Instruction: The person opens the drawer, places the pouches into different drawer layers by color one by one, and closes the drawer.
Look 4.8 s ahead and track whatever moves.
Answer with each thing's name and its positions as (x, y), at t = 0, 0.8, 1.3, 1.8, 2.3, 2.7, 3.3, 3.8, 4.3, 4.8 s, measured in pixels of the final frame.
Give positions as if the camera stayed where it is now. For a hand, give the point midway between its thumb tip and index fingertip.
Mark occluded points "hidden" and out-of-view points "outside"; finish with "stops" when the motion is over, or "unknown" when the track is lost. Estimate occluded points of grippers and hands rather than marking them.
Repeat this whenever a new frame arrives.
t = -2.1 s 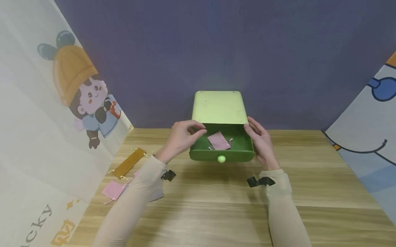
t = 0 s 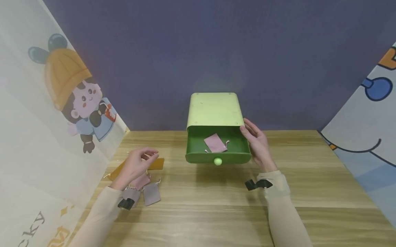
left hand: (158, 155) (144, 170) (141, 180) (140, 181) (141, 181) (141, 182) (140, 182) (139, 182) (141, 178) (142, 174)

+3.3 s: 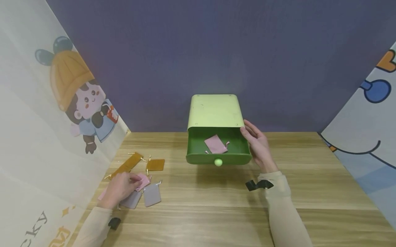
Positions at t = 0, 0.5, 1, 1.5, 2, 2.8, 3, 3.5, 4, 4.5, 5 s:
pink drawstring pouch: (142, 181) (142, 181) (143, 179) (144, 175) (145, 173) (148, 169) (148, 168) (151, 165) (153, 163) (155, 161) (156, 160)
left hand: (141, 183) (139, 183) (141, 179) (142, 174) (142, 173) (145, 168) (145, 168) (147, 165) (149, 162) (151, 161) (152, 159)

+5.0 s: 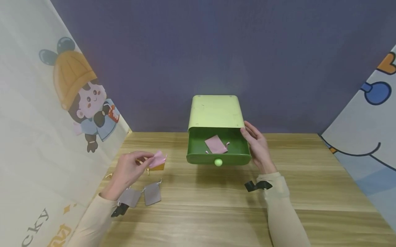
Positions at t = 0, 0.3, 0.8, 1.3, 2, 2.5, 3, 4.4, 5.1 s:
pink drawstring pouch: (157, 159) (158, 158) (161, 155) (165, 152) (172, 146) (179, 144) (188, 141) (205, 138) (210, 139)
left hand: (152, 159) (155, 157) (157, 155) (162, 151) (167, 145) (174, 143) (185, 140) (201, 135) (208, 134)

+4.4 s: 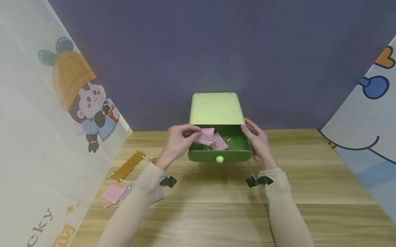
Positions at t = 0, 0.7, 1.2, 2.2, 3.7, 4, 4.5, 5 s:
pink drawstring pouch: (205, 136) (211, 136) (214, 142) stops
left hand: (202, 132) (209, 131) (213, 132) (197, 137) (178, 150) (169, 154) (154, 159) (141, 167)

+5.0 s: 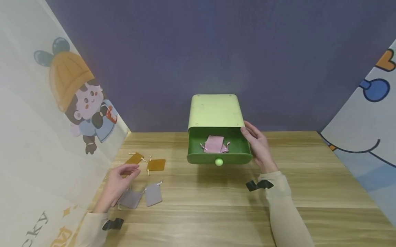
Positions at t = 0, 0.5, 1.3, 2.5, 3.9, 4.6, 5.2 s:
pink drawstring pouch: (110, 196) (110, 196) (110, 196) (112, 196) (114, 194) (119, 188) (120, 184)
left hand: (139, 169) (123, 182) (113, 191) (108, 198) (110, 192) (115, 187) (117, 184)

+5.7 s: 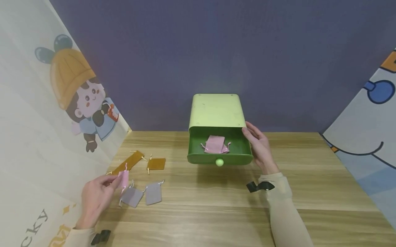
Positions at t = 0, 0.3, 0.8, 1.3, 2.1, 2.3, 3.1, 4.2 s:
pink drawstring pouch: (123, 180) (126, 178) (131, 174) (135, 172) (140, 171) (140, 171) (146, 168) (153, 159)
left hand: (120, 179) (122, 178) (127, 173) (132, 172) (137, 170) (136, 171) (142, 167) (150, 160)

